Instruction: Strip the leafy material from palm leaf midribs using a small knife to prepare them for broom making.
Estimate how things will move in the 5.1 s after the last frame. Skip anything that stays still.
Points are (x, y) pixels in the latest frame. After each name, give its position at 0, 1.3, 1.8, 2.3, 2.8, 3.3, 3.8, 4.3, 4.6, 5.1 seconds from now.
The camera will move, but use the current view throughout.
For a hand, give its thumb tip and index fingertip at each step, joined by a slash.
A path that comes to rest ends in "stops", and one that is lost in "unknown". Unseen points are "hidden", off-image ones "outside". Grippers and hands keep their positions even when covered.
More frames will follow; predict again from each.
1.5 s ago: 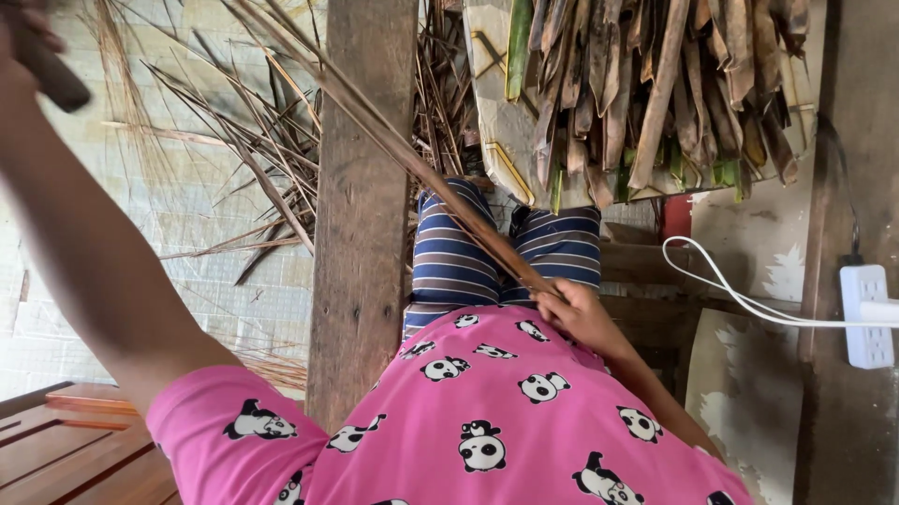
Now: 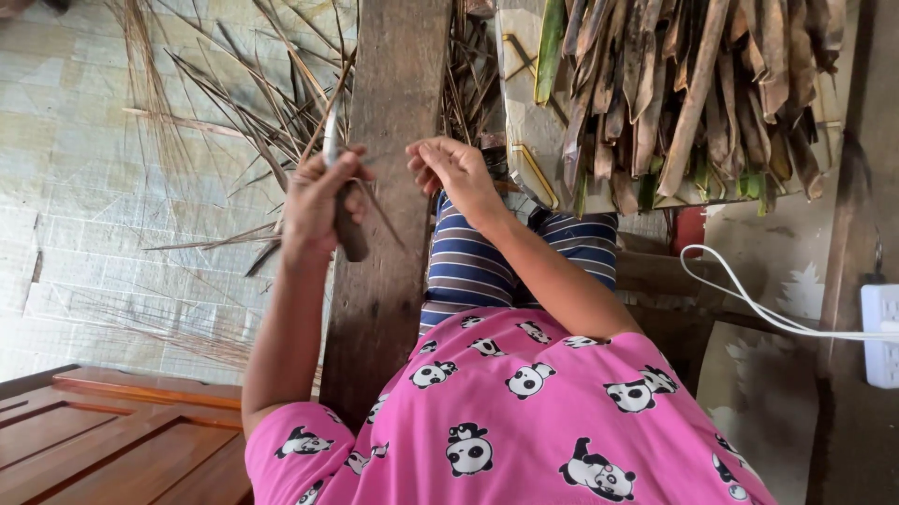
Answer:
small knife with dark wooden handle: (341, 196) (345, 139) (395, 163) (392, 162) (395, 152) (392, 168) (400, 174) stops
thin palm leaf midrib: (362, 185) (371, 130) (405, 132) (426, 159) (443, 141) (447, 160) (440, 136) (431, 137) stops
left hand: (346, 155)/(353, 151) (343, 95)/(351, 93) (413, 129)/(412, 138) (409, 129)/(412, 129) (383, 105)/(398, 104) (393, 126)/(398, 103) (406, 136)/(416, 116) stops
right hand: (420, 150)/(409, 157) (603, 344)/(605, 332) (458, 178)/(456, 163) (430, 167)/(431, 166) (434, 136)/(435, 138) (429, 141)/(429, 142) (429, 130)/(427, 130) stops

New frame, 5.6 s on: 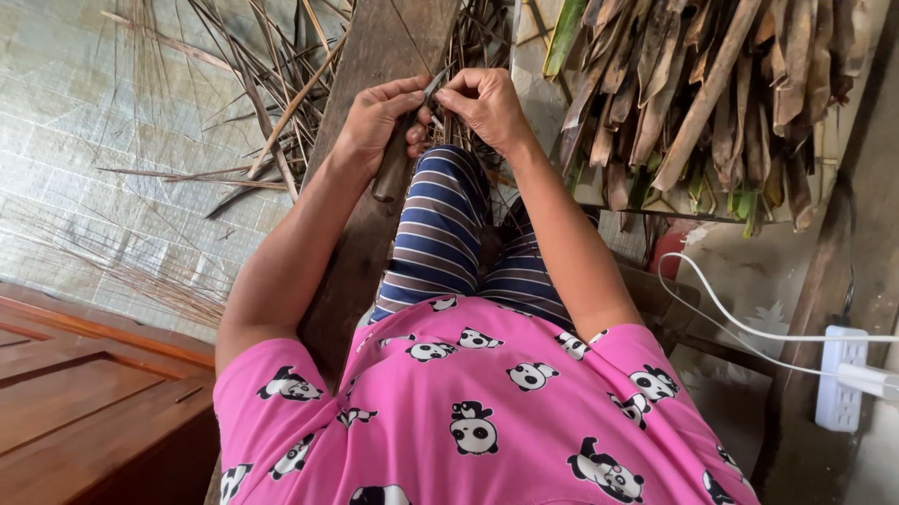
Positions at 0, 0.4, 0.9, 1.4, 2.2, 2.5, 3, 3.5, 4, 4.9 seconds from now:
small knife with dark wooden handle: (406, 132) (342, 100) (236, 79) (281, 75) (408, 132) (404, 132) (387, 120) (325, 85) (253, 72) (381, 113)
thin palm leaf midrib: (440, 98) (422, 111) (421, 100) (431, 87) (435, 96) (434, 96) (429, 91) (425, 102) (430, 97) (430, 95)
left hand: (416, 93)/(426, 80) (344, 39)/(353, 20) (215, 12)/outside outside (422, 96)/(435, 85) (420, 98)/(432, 86) (400, 78)/(411, 69) (323, 30)/(334, 16) (235, 5)/outside (391, 69)/(405, 59)
right hand: (437, 95)/(439, 101) (427, 116)/(427, 114) (428, 104)/(430, 103) (435, 95)/(438, 92) (444, 97)/(443, 89) (442, 101)/(441, 95) (438, 107)/(438, 102) (439, 113)/(439, 108) (441, 103)/(441, 102) (440, 103)/(440, 100)

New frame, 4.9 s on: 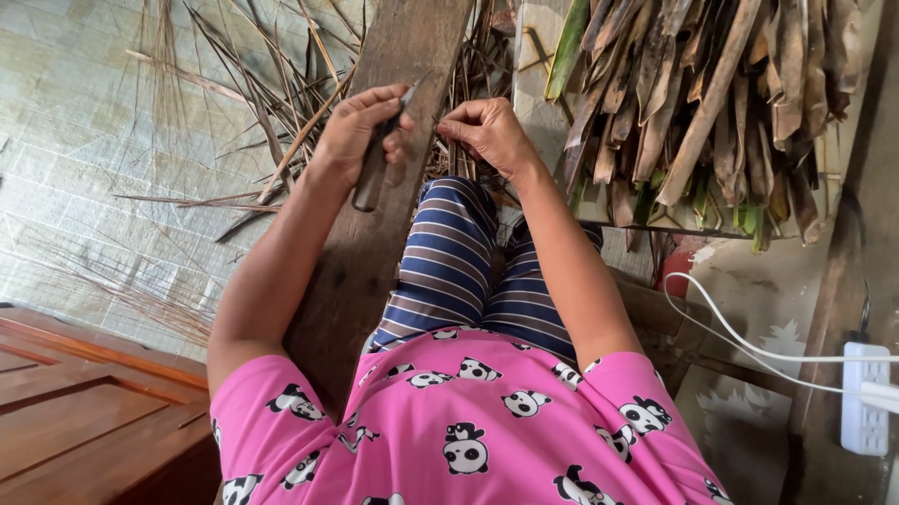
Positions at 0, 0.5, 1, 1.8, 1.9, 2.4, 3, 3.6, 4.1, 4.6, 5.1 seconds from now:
small knife with dark wooden handle: (382, 140) (311, 98) (279, 90) (394, 144) (383, 134) (335, 81) (249, 53) (398, 144) (334, 96) (262, 69) (398, 147)
left hand: (391, 98)/(405, 89) (309, 43)/(320, 30) (275, 27)/(287, 8) (405, 103)/(419, 97) (394, 93)/(409, 86) (339, 34)/(353, 25) outside (416, 111)/(423, 100) (344, 42)/(362, 33) (259, 3)/(274, 2) (416, 115)/(424, 101)

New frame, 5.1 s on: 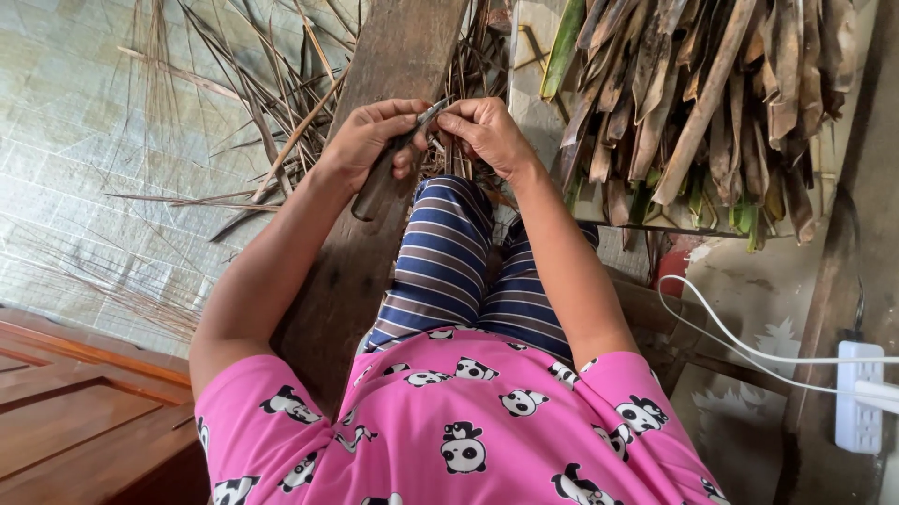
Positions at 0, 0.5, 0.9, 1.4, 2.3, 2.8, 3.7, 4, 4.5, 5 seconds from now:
small knife with dark wooden handle: (393, 151) (366, 136) (290, 83) (335, 141) (354, 123) (212, 54) (382, 149) (323, 101) (206, 66) (157, 98)
left hand: (410, 118)/(418, 105) (381, 90)/(397, 83) (287, 18)/(300, 12) (347, 83)/(366, 68) (365, 70)/(381, 64) outside (397, 107)/(411, 102) (329, 40)/(344, 31) (229, 9)/(235, 27) (291, 101)/(232, 102)

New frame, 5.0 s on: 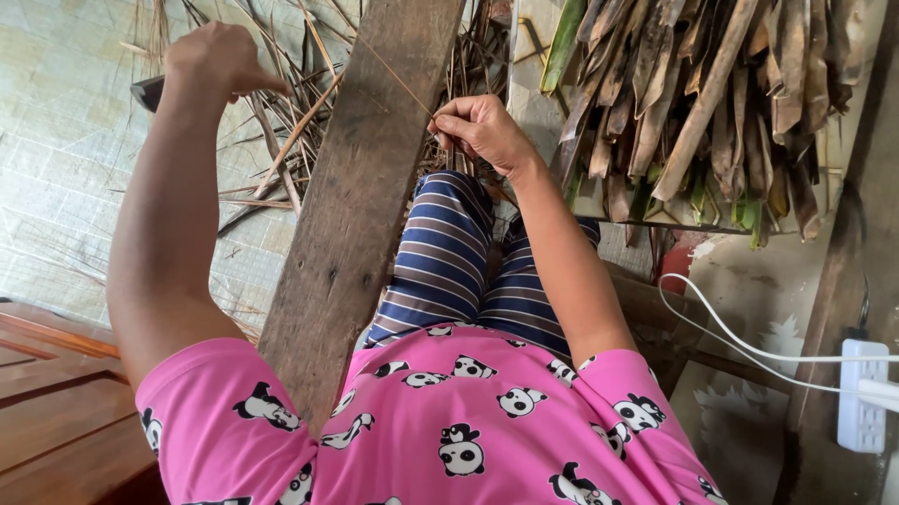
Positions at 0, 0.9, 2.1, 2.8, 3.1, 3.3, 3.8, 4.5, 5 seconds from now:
small knife with dark wooden handle: (157, 90) (301, 109) (377, 142) (391, 153) (389, 148) (387, 147) (336, 115) (317, 119) (393, 152)
left hand: (292, 93)/(233, 94) (311, 49)/(323, 57) (389, 83)/(405, 75) (408, 115)/(419, 107) (404, 112)/(416, 105) (403, 110)/(416, 101) (342, 53)/(357, 44) (327, 56)/(340, 36) (410, 114)/(424, 105)

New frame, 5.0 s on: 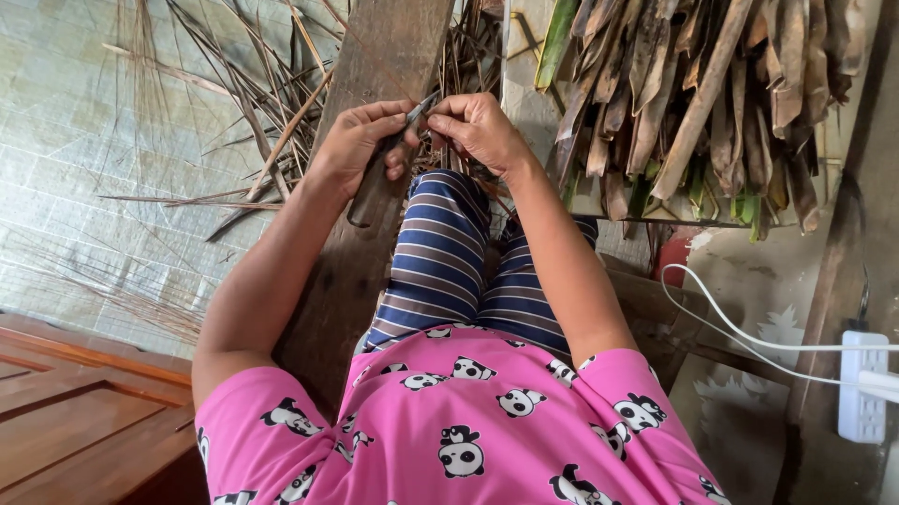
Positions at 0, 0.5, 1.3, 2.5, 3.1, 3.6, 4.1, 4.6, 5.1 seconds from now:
small knife with dark wooden handle: (385, 154) (338, 119) (320, 134) (381, 158) (362, 135) (292, 101) (383, 153) (344, 123) (301, 87)
left hand: (400, 115)/(414, 105) (342, 60)/(357, 52) (319, 68)/(330, 72) (393, 116)/(405, 111) (374, 89)/(387, 86) (290, 40)/(300, 37) (399, 119)/(408, 112) (354, 76)/(370, 72) (305, 31)/(317, 23)

